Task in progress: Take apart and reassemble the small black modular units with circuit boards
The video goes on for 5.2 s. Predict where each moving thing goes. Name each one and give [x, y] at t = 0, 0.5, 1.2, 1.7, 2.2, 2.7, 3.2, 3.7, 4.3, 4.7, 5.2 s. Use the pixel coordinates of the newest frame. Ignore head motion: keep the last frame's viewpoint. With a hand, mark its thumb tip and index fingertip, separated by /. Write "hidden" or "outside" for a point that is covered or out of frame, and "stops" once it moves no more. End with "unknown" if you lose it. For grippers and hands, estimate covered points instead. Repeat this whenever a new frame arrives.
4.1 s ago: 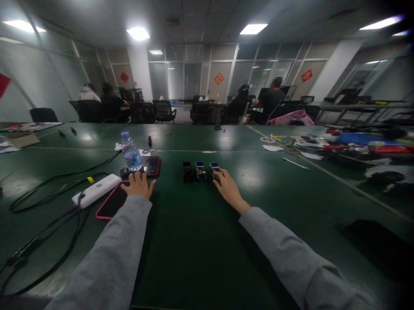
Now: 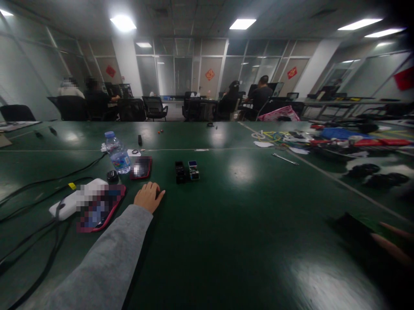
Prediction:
modular unit with white-framed screen: [193, 171] [193, 171] [193, 171] [196, 172] [198, 175] stops
left hand: [164, 191]/[158, 192] [164, 191]/[158, 192] [176, 188]/[172, 192] [178, 188]/[174, 192] [178, 188]/[174, 192] [178, 188]/[174, 192] [178, 188]/[173, 194] [180, 189]/[177, 195] stops

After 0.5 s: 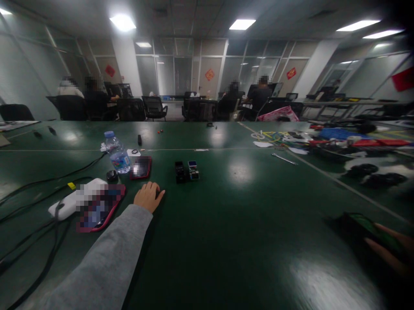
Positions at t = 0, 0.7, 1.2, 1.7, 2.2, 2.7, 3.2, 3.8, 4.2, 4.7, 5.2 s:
modular unit with white-framed screen: [193, 171] [193, 171] [196, 172] [198, 175] stops
left hand: [164, 191]/[158, 192] [176, 188]/[172, 192] [178, 188]/[174, 192] [178, 188]/[174, 192] [178, 188]/[174, 192] [178, 188]/[174, 194] [180, 189]/[177, 195] stops

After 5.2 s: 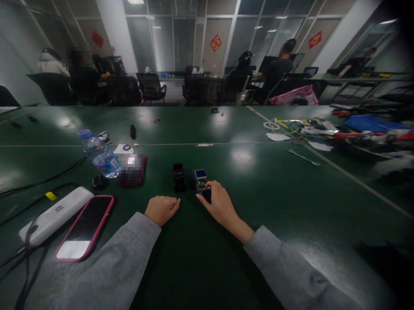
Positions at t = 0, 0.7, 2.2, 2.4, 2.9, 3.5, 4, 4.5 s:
modular unit with white-framed screen: [203, 184] [202, 185] [219, 220] [224, 211] [233, 205] [218, 209] stops
right hand: [199, 195]/[206, 187] [199, 195]/[205, 187] [217, 237]/[223, 224] [220, 226]/[227, 214] [231, 216]/[237, 206] [216, 226]/[223, 212] [176, 208]/[175, 191] [177, 206]/[176, 188]

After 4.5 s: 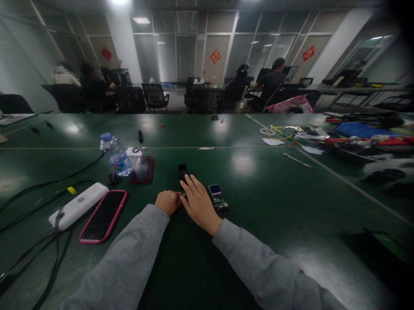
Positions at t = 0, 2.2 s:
right hand: [184, 196]/[183, 182] [275, 196]/[265, 187]

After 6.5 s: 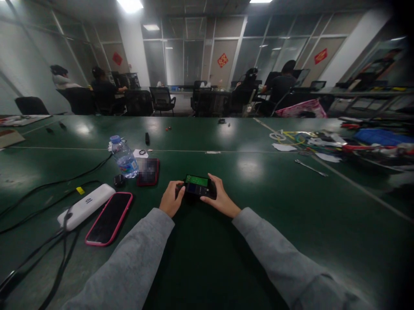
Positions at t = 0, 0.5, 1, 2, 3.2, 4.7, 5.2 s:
black modular unit with dark screen: [197, 190] [198, 192] [199, 193] [197, 197] [197, 202] [200, 196] [200, 196]
left hand: [184, 188]/[183, 183] [186, 189]/[185, 181] [186, 189]/[185, 182] [186, 188]/[185, 182] [189, 194]/[188, 189] [199, 204]/[192, 186] [199, 205]/[192, 187]
right hand: [202, 199]/[208, 175] [203, 203]/[209, 182] [210, 202]/[209, 191] [206, 207]/[202, 199] [205, 210]/[203, 198] [206, 201]/[209, 195] [206, 202]/[211, 198]

